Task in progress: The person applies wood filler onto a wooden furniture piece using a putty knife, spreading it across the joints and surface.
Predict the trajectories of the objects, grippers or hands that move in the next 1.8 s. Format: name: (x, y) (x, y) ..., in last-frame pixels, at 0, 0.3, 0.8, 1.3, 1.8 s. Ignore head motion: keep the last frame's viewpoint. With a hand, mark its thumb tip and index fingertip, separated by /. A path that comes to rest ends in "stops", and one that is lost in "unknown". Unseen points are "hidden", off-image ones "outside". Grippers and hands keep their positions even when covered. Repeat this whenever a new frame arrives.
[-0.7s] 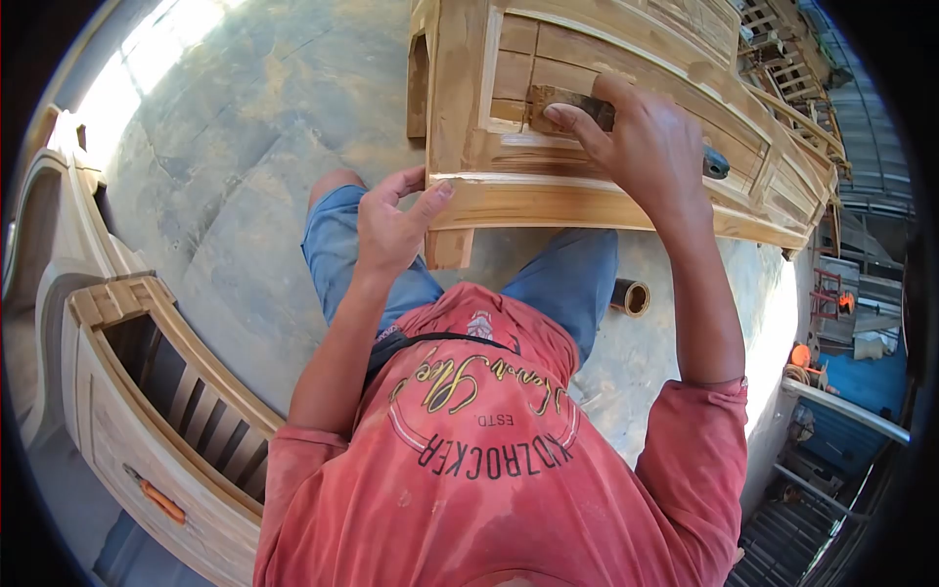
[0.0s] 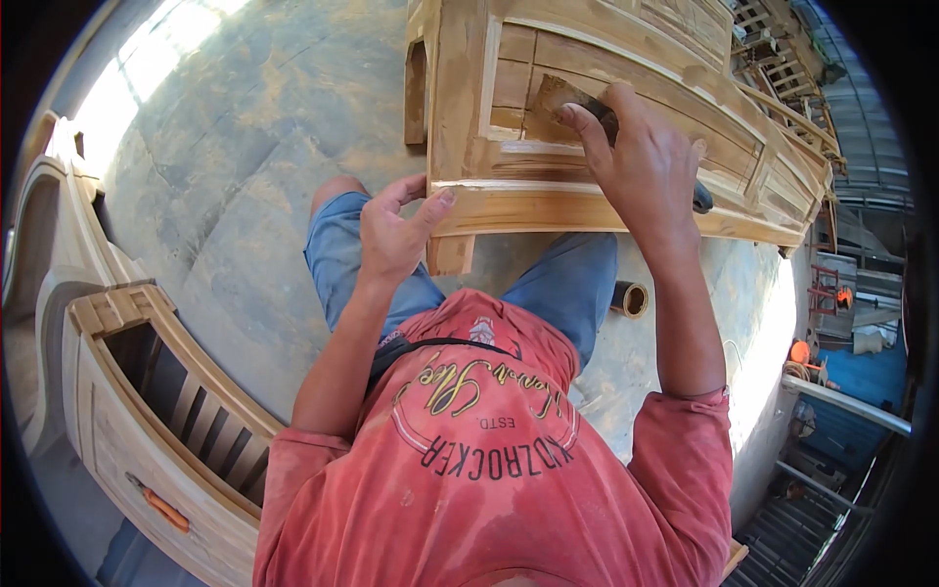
left hand: (448, 200)/(435, 180) (447, 200)/(434, 181) (441, 199)/(432, 182) (321, 46)/(371, 50) outside/(404, 4)
right hand: (576, 112)/(622, 128) (565, 126)/(602, 137) (605, 192)/(611, 197) (593, 307)/(598, 286) (628, 301)/(633, 280)

